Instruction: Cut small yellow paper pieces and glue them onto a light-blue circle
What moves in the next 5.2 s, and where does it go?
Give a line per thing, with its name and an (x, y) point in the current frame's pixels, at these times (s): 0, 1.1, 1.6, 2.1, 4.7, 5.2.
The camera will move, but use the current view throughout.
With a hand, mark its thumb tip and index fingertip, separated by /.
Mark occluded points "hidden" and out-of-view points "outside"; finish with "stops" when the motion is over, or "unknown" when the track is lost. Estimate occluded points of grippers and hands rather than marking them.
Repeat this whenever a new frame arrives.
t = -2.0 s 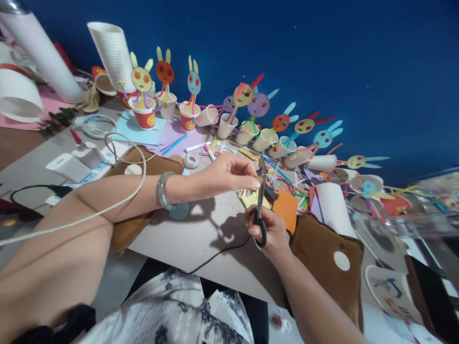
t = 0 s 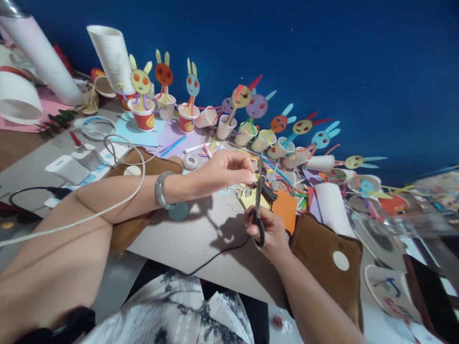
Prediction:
black-handled scissors: (257, 207) (255, 205) (253, 205) (256, 203) (287, 199) (283, 198)
left hand: (256, 179)/(250, 180) (199, 159)/(199, 155) (203, 162)/(198, 153) (202, 178)/(203, 174) (178, 183)/(183, 179) (177, 179)/(183, 179)
right hand: (247, 227)/(253, 228) (238, 220)/(246, 221) (238, 219)/(247, 221) (238, 216)/(246, 219) (267, 202)/(266, 207) (265, 199)/(263, 205)

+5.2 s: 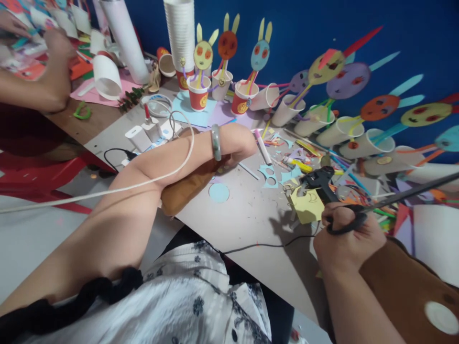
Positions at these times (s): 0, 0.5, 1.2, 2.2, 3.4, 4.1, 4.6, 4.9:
black-handled scissors: (367, 209) (364, 208) (355, 206) (332, 200) (347, 203) (326, 210) (319, 212) (320, 212)
small yellow paper piece: hidden hidden hidden (313, 201) (319, 197) (320, 192) (333, 189) (333, 187)
right hand: (335, 205)/(328, 211) (327, 204)/(327, 214) (322, 203)/(323, 213) (299, 204)/(303, 209) (307, 207)/(306, 212) (300, 225)/(305, 222) (302, 230)/(296, 223) (305, 231)/(295, 223)

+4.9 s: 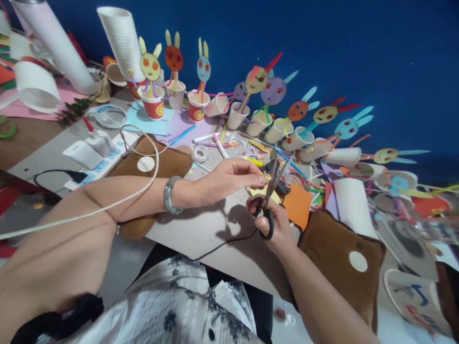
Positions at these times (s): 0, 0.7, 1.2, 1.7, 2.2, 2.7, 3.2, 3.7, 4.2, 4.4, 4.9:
left hand: (274, 179)/(261, 185) (272, 179)/(258, 188) (271, 177)/(258, 189) (272, 178)/(259, 188) (273, 177)/(259, 188) (272, 178)/(259, 188) (272, 179)/(260, 188) (276, 180)/(262, 187) (271, 180)/(260, 186) (269, 180)/(259, 185) (263, 178)/(256, 183)

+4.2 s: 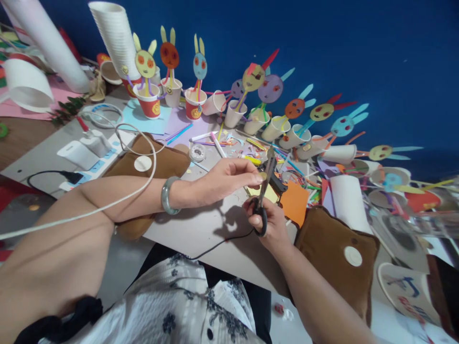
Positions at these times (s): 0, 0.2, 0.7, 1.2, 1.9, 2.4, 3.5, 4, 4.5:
left hand: (268, 178)/(257, 184) (266, 178)/(257, 184) (260, 177)/(253, 182) stops
right hand: (249, 216)/(251, 215) (249, 216)/(251, 216) (248, 218)/(252, 217) (249, 219)/(253, 217) (249, 220)/(254, 218) (249, 221)/(256, 220) stops

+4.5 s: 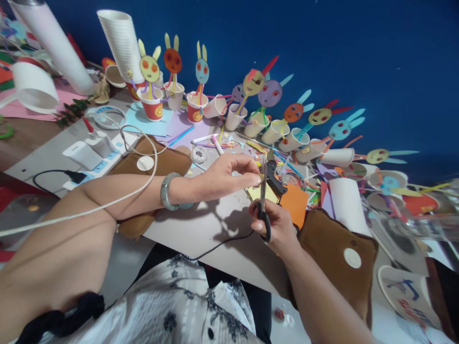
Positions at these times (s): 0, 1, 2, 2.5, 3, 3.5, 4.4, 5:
small yellow paper piece: (261, 177) (261, 176) (261, 176) (261, 175) (262, 172) (262, 172) (262, 167) (262, 168)
left hand: (259, 178)/(252, 183) (259, 177)/(251, 181) (258, 177)/(252, 180) (258, 175)/(251, 178) (259, 173)/(252, 176) (259, 173)/(254, 175) (262, 164)/(256, 171) (261, 171)/(255, 174)

